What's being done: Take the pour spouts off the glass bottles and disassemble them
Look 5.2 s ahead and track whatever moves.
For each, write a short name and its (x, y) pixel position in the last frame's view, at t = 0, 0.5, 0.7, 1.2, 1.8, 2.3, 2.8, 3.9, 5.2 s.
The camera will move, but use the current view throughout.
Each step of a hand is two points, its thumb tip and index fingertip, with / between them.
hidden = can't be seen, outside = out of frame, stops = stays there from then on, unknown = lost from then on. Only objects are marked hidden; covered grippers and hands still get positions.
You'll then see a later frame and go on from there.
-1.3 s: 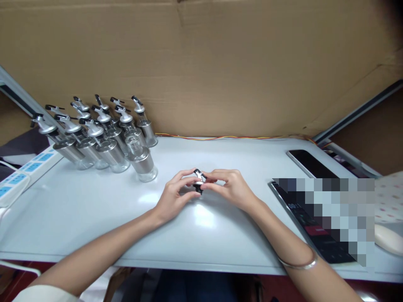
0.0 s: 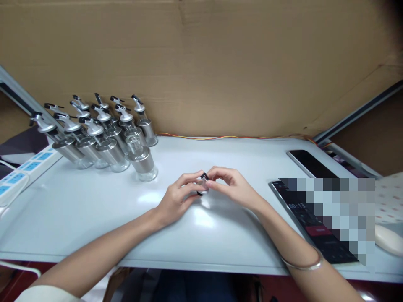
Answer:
silver and black pour spout: (203, 185) (207, 188) (207, 182) (209, 182) (215, 178) (230, 165) (235, 162) (219, 174) (213, 181)
glass bottle with steel sleeve: (142, 160) (142, 160) (142, 160) (142, 160) (142, 160) (164, 166) (197, 189) (203, 200) (200, 203)
left hand: (199, 194)/(207, 191) (203, 200)/(205, 178) (201, 196)/(206, 183) (199, 193)/(206, 182) (135, 148)/(116, 137) (168, 160)/(153, 146) (203, 218)/(203, 193) (204, 222)/(210, 195) (207, 222)/(209, 199)
right hand: (205, 181)/(204, 184) (205, 176)/(214, 189) (207, 177)/(204, 171) (198, 195)/(206, 174) (203, 188)/(213, 168) (222, 168)/(228, 153) (232, 163)/(232, 147) (204, 196)/(214, 175) (203, 193)/(203, 190)

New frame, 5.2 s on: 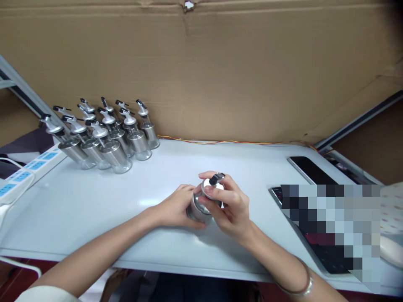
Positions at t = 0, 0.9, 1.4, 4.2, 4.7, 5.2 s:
silver and black pour spout: (213, 185) (184, 159) (129, 132) (122, 134) (122, 134) (122, 130)
glass bottle with steel sleeve: (200, 207) (183, 180) (141, 154) (136, 156) (136, 156) (140, 156)
left hand: (206, 227)/(209, 204) (188, 191)/(182, 166) (147, 158)/(131, 142) (25, 143)/(20, 148) (87, 113)/(75, 134) (131, 122)/(122, 118)
right hand: (203, 197)/(203, 194) (202, 194)/(200, 169) (205, 190)/(201, 167) (161, 144)/(159, 148) (155, 147)/(156, 156) (155, 191)/(158, 192)

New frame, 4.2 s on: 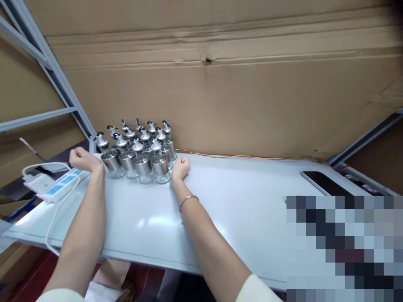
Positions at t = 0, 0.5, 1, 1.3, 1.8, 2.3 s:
silver and black pour spout: (156, 146) (156, 146) (157, 142) (183, 150) (236, 174) (243, 183)
glass bottle with steel sleeve: (160, 166) (160, 166) (163, 166) (183, 177) (226, 202) (231, 214)
black spout lever: hidden hidden hidden hidden (240, 166) (249, 177)
left hand: (80, 151)/(80, 154) (138, 129)/(132, 143) (164, 136)/(158, 133) (193, 144)/(189, 148) (247, 182)/(238, 174) (254, 197)/(246, 186)
right hand: (180, 156)/(178, 160) (175, 159)/(176, 166) (177, 197)/(181, 197) outside (172, 277)/(173, 275) (177, 297)/(176, 283)

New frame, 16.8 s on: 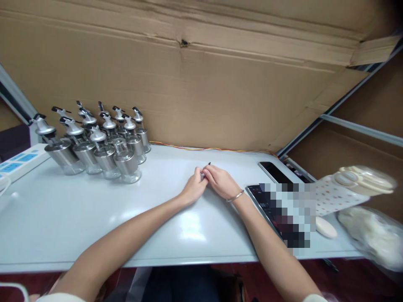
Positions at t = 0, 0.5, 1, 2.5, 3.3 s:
small black spout cap: hidden hidden hidden (202, 187) (213, 179)
left hand: (206, 176)/(203, 176) (207, 181)/(204, 175) (207, 178)/(210, 174) (201, 170)/(201, 169) (201, 171)/(200, 168)
right hand: (204, 169)/(203, 175) (205, 173)/(204, 179) (207, 170)/(206, 179) (203, 188)/(200, 187) (215, 180)/(213, 180)

